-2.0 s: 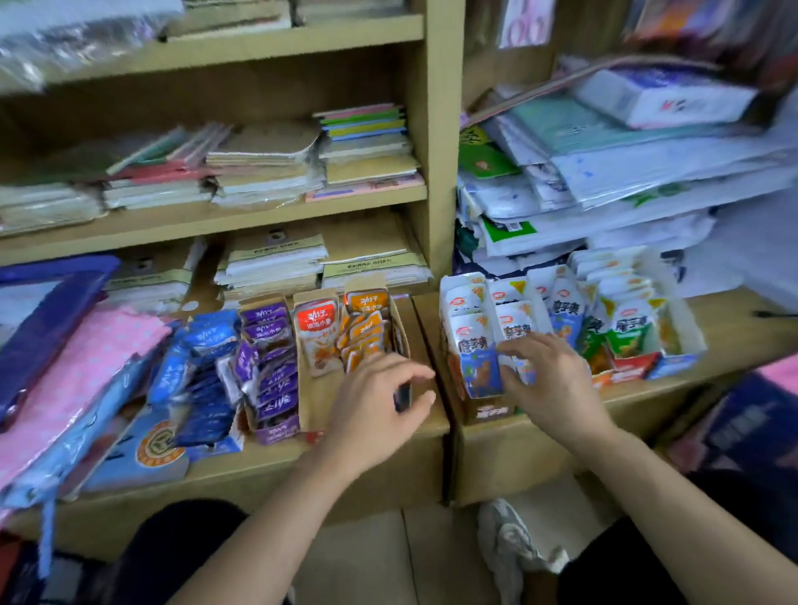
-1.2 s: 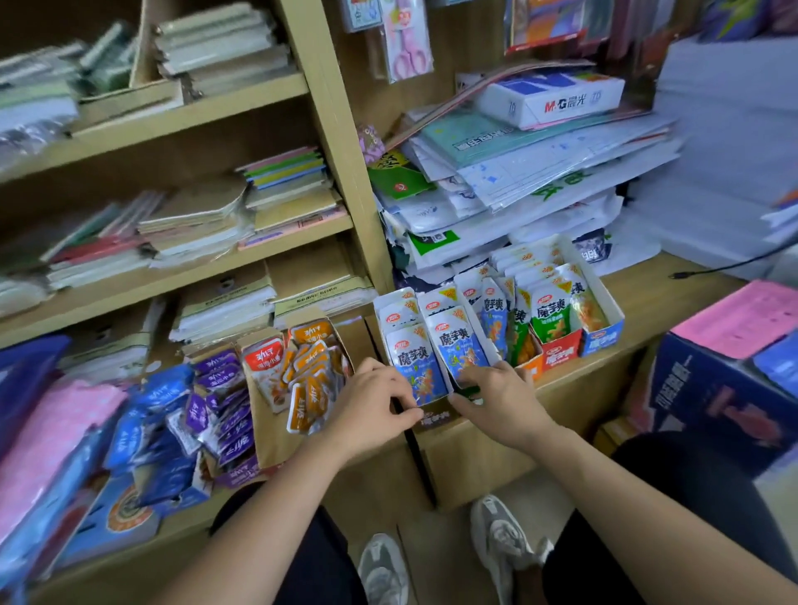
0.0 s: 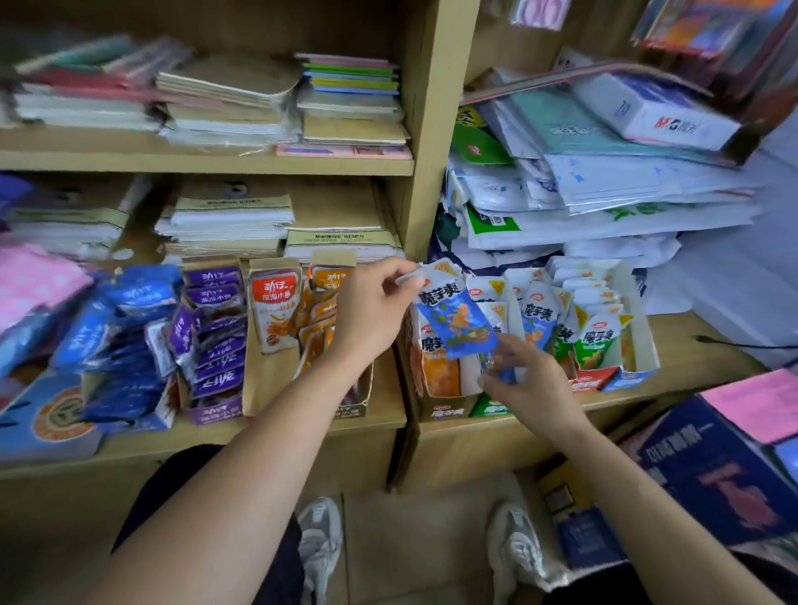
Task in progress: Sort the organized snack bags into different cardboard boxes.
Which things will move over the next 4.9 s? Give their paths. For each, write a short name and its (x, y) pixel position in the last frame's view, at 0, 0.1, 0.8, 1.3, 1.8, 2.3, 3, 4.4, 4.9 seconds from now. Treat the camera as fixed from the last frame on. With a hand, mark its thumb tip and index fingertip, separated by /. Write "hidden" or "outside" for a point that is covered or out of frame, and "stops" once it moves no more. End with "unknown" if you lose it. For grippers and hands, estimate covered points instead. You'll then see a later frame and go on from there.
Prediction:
blue snack packet: (451, 309) (457, 313) (556, 312) (585, 319) (561, 322) (683, 340) (760, 365) (699, 386) (759, 319)
blue snack packet: (497, 343) (497, 343) (497, 343) (508, 303) (543, 340) (686, 334) (778, 356) (710, 373) (755, 307)
gold snack packet: (626, 339) (626, 339) (626, 339) (626, 339) (626, 339) (626, 339) (626, 339) (665, 369) (666, 366)
left hand: (417, 277)/(422, 281) (427, 276)/(433, 279) (497, 317)/(496, 292) (489, 266)/(489, 265) (524, 290)/(517, 286) (578, 365)/(590, 337) (645, 402)/(653, 359) (662, 367)/(660, 370) (659, 364)/(667, 362)
right hand: (476, 380)/(484, 345) (483, 357)/(502, 315) (557, 302)/(563, 314) (595, 301)/(588, 314) (537, 333)/(543, 325) (683, 332)/(684, 323) (776, 348)/(773, 346) (713, 369)/(714, 364) (765, 317)/(765, 307)

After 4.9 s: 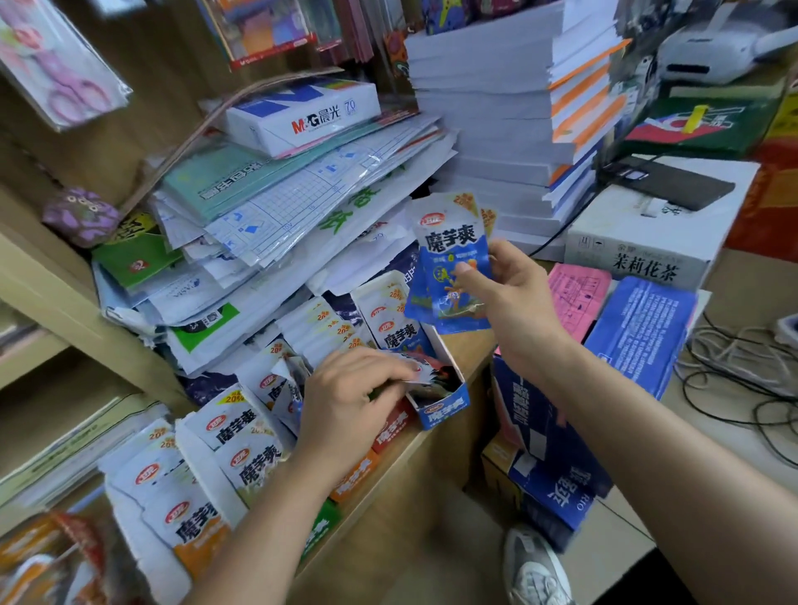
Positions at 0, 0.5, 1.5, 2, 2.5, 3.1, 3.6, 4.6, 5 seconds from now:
blue snack packet: (464, 268) (403, 302) (417, 327) (429, 353) stops
blue snack packet: (446, 264) (399, 303) (414, 327) (426, 354) stops
gold snack packet: (424, 372) (408, 377) (406, 367) (405, 356) (325, 363) (305, 447) (245, 470) (289, 479) (312, 479)
bunch of green, orange and red snack packets: hidden hidden hidden (423, 359) (365, 362) (311, 504) (258, 563) (266, 537) (286, 538)
bunch of snack packets with orange front: (190, 524) (190, 524) (190, 524) (190, 524) (190, 524) (190, 524) (190, 524) (190, 524) (191, 547)
left hand: (408, 381)/(414, 374) (392, 382)/(398, 372) (386, 372)/(396, 359) (356, 322)/(370, 304) (262, 314)/(269, 299) (250, 391)/(251, 395) (206, 414)/(199, 413) (157, 506)/(150, 467) (171, 503)/(166, 498)
right hand: (460, 269)/(456, 257) (425, 298)/(423, 303) (413, 332)/(409, 304) (463, 360)/(450, 311) (423, 404)/(423, 326) (277, 546)/(309, 413) (248, 556)/(262, 489) (256, 531)/(278, 480) (290, 519)/(297, 478)

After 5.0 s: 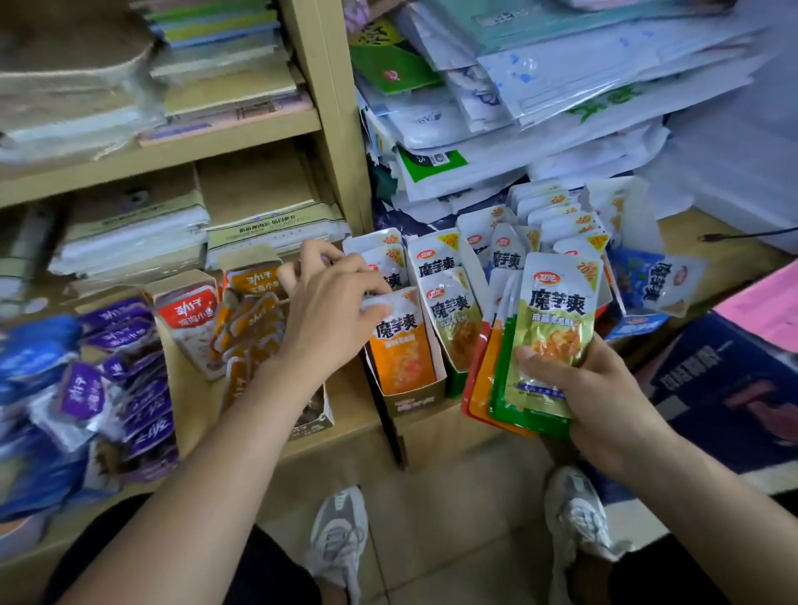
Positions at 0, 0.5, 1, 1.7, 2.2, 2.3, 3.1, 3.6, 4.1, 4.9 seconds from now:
gold snack packet: (552, 332) (559, 332) (563, 324) (549, 329) hidden hidden hidden hidden hidden (497, 299)
bunch of green, orange and red snack packets: (501, 368) (502, 369) (501, 358) (549, 406) (498, 382) (509, 384) (488, 355) (486, 344) (484, 339) (472, 336)
bunch of snack packets with orange front: (399, 341) (346, 241) (367, 279) (484, 359) (558, 352) (570, 350) (577, 344) (581, 344) (580, 342) (570, 339)
left hand: (394, 299)/(388, 294) (281, 217)/(279, 210) (305, 245)/(317, 234) (457, 286)/(463, 273) (473, 295)/(464, 266) (514, 354)/(505, 318) (525, 380)/(461, 258) (480, 340)/(479, 255) (497, 332)/(500, 275) (527, 313)/(454, 274)
right hand: (519, 355)/(522, 327) (522, 352)/(529, 324) (524, 345)/(528, 317) (535, 326)/(505, 323) (559, 362)/(516, 343) (566, 354)/(515, 335) (552, 332)/(505, 323) (554, 339)/(534, 318) (543, 348)/(533, 317) (538, 342)/(533, 310)

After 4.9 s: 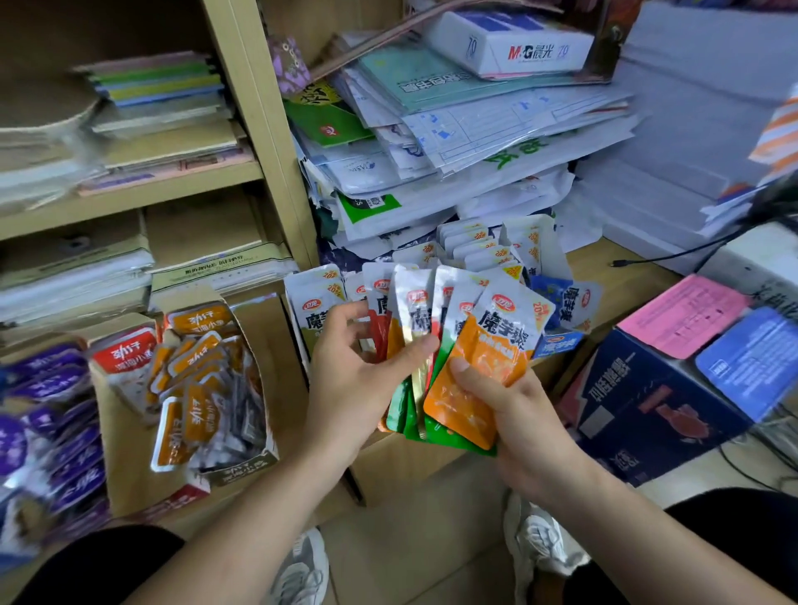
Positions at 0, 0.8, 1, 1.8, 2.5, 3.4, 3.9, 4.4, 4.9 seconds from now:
gold snack packet: (418, 327) (410, 340) (369, 309) (326, 376) (321, 367) stops
bunch of green, orange and red snack packets: (397, 362) (420, 399) (432, 352) (465, 341) (466, 348) (456, 353) (425, 362) (501, 429) (583, 375)
bunch of snack packets with orange front: (486, 359) (487, 365) (503, 357) (542, 351) (542, 357) (533, 355) (501, 373) (572, 453) (661, 403)
gold snack packet: (390, 347) (390, 347) (390, 347) (390, 347) (395, 328) (325, 315) stops
bunch of snack packets with green front: (501, 301) (501, 301) (501, 301) (501, 301) (501, 301) (501, 301) (501, 301) (501, 301) (516, 313)
red snack packet: hidden hidden hidden hidden hidden hidden (401, 309) (479, 385) (567, 343)
left hand: (438, 338)/(379, 306) (379, 310)/(364, 326) (315, 275)/(309, 290) (340, 297)/(326, 290) (379, 285)/(377, 287) (311, 338)/(288, 294) (415, 355)/(429, 347) (492, 421)/(504, 425) (516, 315)/(508, 284)
right hand: (454, 364)/(452, 335) (457, 366)/(455, 340) (467, 353)/(472, 333) (502, 348)/(513, 325) (502, 355)/(515, 333) (496, 362)/(490, 334) (468, 378)/(459, 348) (536, 448)/(520, 424) (620, 392)/(622, 374)

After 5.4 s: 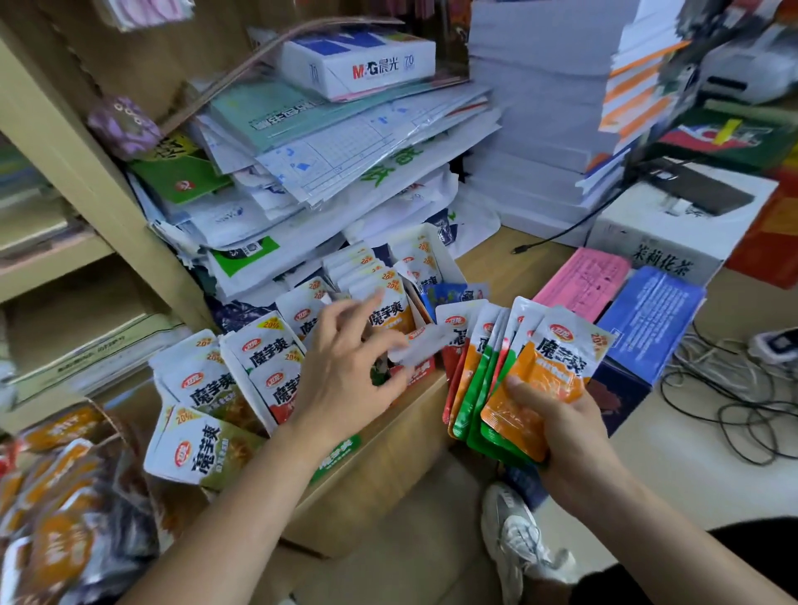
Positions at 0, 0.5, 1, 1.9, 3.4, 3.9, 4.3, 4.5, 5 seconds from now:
bunch of green, orange and red snack packets: (471, 374) (469, 370) (471, 361) (413, 365) (425, 379) (462, 360) (481, 359) (517, 368) (484, 386)
bunch of snack packets with orange front: (546, 383) (545, 379) (544, 367) (493, 362) (534, 361) (587, 344) (588, 342) (582, 341) (569, 340)
bunch of snack packets with green front: (418, 347) (407, 333) (414, 337) (328, 378) (489, 382) (532, 362) (557, 364) (591, 371) (565, 382)
red snack packet: (454, 339) (451, 336) (454, 333) (374, 322) (317, 353) (378, 283) (397, 296) (401, 298) (396, 308)
red snack packet: hidden hidden hidden hidden (405, 392) (455, 364) (480, 350) (518, 360) (465, 378)
left hand: (410, 363)/(404, 347) (405, 354)/(398, 324) (408, 334)/(398, 325) (300, 325)/(299, 326) (339, 364)/(325, 359) (387, 282)/(362, 272) (417, 318)/(389, 322) (425, 308)/(424, 315) (449, 355)/(461, 362)
right hand: (505, 381)/(513, 362) (505, 377)/(513, 357) (505, 365)/(519, 347) (462, 363)/(450, 341) (470, 383)/(456, 369) (513, 361)/(503, 341) (538, 363)/(497, 351) (587, 386)/(520, 364) (563, 400)/(503, 371)

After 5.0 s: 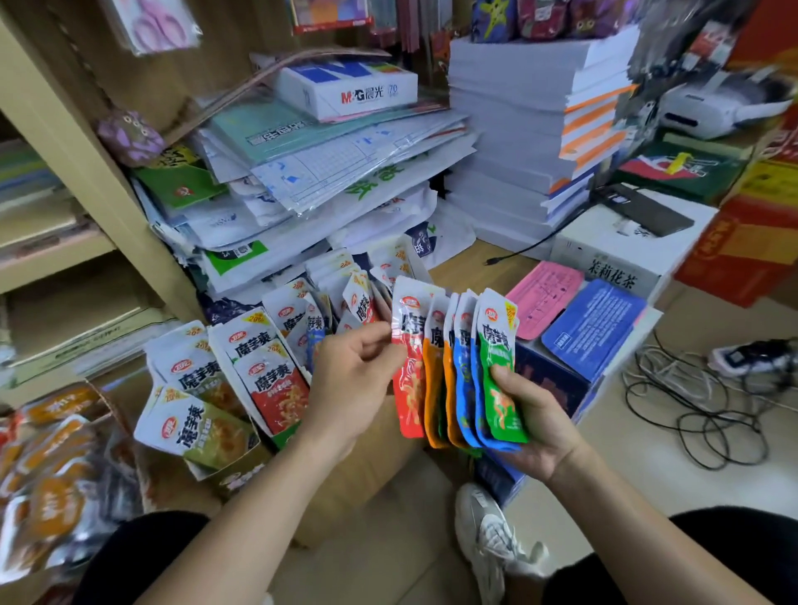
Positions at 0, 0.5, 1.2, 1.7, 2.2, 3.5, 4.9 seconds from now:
bunch of green, orange and red snack packets: (434, 372) (408, 368) (425, 347) (362, 329) (360, 331) (329, 351) (304, 345)
bunch of snack packets with orange front: (510, 336) (502, 336) (511, 335) (442, 322) (369, 308) (350, 338) (349, 336)
bunch of snack packets with green front: (497, 368) (464, 363) (474, 354) (437, 338) (327, 371) (301, 354) (286, 354)
red snack packet: (410, 359) (330, 280) (371, 308) (337, 295) hidden hidden hidden
left hand: (404, 344)/(415, 351) (314, 276)/(314, 274) (385, 317)/(376, 315) (402, 363)/(414, 346) (343, 326)/(337, 322) (343, 344)/(353, 335) (332, 351)/(311, 314)
right hand: (493, 381)/(454, 362) (447, 370)/(450, 345) (460, 365)/(482, 323) (429, 336)/(449, 315) (343, 373)/(383, 300) (339, 366)/(357, 335) (374, 342)/(368, 346)

